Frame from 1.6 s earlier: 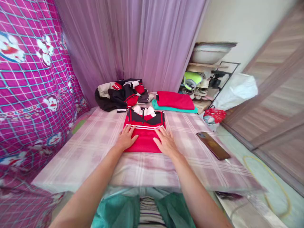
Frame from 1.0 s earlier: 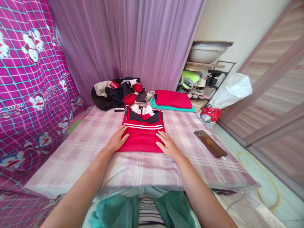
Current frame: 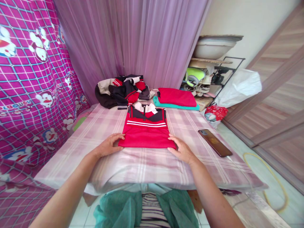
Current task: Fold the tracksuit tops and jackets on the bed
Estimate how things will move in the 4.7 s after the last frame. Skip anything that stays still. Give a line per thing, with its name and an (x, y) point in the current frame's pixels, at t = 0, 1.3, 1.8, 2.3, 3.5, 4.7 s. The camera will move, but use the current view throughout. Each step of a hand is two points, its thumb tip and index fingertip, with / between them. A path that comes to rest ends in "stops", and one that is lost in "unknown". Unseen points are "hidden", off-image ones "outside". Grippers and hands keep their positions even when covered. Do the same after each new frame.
left hand: (123, 148)/(125, 141) (115, 123)/(114, 129) (129, 112)/(127, 110) (136, 112)/(136, 109) (130, 118)/(130, 115) (135, 129)/(134, 122)
right hand: (169, 148)/(168, 140) (177, 127)/(175, 129) (162, 113)/(162, 109) (155, 111)/(156, 106) (151, 118)/(153, 114) (159, 130)/(159, 124)

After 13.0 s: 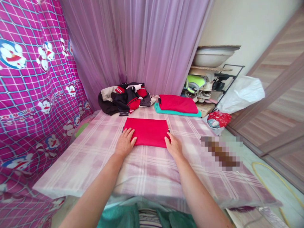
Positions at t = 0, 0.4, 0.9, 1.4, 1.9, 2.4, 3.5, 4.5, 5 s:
left hand: (136, 137)/(134, 130) (135, 137)/(134, 130) (135, 137)/(134, 130) (134, 137)/(134, 130) (127, 133)/(128, 129) (123, 134)/(122, 137) (131, 138)/(132, 131) (140, 122)/(139, 118) (138, 124)/(137, 121)
right hand: (166, 137)/(166, 133) (166, 137)/(165, 133) (166, 137)/(165, 133) (166, 137)/(165, 133) (166, 137)/(165, 132) (169, 136)/(168, 139) (158, 140)/(158, 132) (148, 123)/(147, 118) (152, 128)/(151, 125)

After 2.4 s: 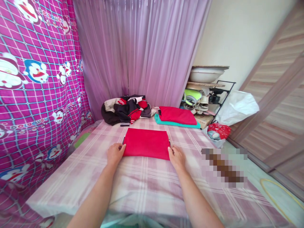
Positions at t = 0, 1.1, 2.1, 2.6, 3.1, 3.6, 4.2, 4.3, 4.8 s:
red tracksuit top with striped hem: (147, 143) (146, 143) (146, 143) (146, 143) (147, 144) (147, 144) (154, 132) (156, 124) (177, 111)
left hand: (124, 145)/(123, 148) (132, 149)/(133, 141) (141, 132)/(140, 129) (139, 135)/(138, 132) (125, 145)/(122, 143) (127, 145)/(124, 147) (140, 126)/(139, 125) (145, 119)/(144, 118) (162, 112)/(160, 110)
right hand: (170, 148)/(169, 151) (159, 151)/(159, 143) (149, 134)/(148, 129) (153, 139)/(152, 136) (169, 149)/(171, 150) (168, 149)/(169, 149) (168, 131)/(167, 131) (172, 124)/(171, 124) (192, 111)/(195, 108)

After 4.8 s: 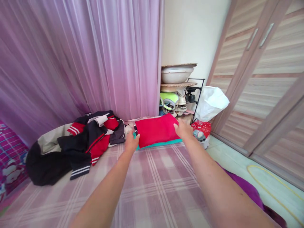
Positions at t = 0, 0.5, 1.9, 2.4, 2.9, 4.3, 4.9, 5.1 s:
red tracksuit top with striped hem: (157, 130) (157, 131) (156, 130) (154, 124) (156, 128) (160, 128) stops
left hand: (138, 134)/(135, 130) (124, 164)/(124, 158) (143, 134)/(142, 134) (136, 117)/(133, 115) (140, 133)/(138, 133) (118, 168)/(118, 167) (107, 164)/(108, 162) (91, 155)/(92, 153)
right hand: (175, 124)/(177, 119) (163, 139)/(164, 133) (177, 127)/(176, 121) (178, 110)/(175, 106) (177, 128)/(176, 125) (151, 134)/(152, 128) (151, 175)/(149, 169) (151, 174)/(148, 170)

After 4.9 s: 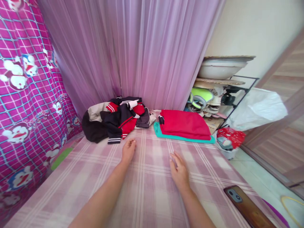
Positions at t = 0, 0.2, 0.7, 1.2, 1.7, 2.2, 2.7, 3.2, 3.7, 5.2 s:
red, white and navy jacket with badge: (123, 119) (123, 119) (126, 116) (130, 121) (128, 131) (130, 129) (127, 142) (132, 145) (148, 150) (135, 162)
left hand: (135, 140)/(135, 139) (123, 129)/(123, 128) (123, 121)/(123, 121) (128, 151)/(129, 149) (124, 168)/(121, 169) (133, 148)/(133, 139) (133, 176)/(140, 175) (129, 180)/(136, 178) (128, 150)/(128, 147) unknown
right hand: (171, 160)/(169, 154) (171, 158)/(168, 155) (170, 158)/(165, 155) (171, 158)/(166, 155) (171, 159)/(167, 156) (171, 158)/(166, 156) (159, 152)/(163, 143) (168, 147)/(168, 148) (195, 166)/(192, 158) (178, 168)/(173, 164)

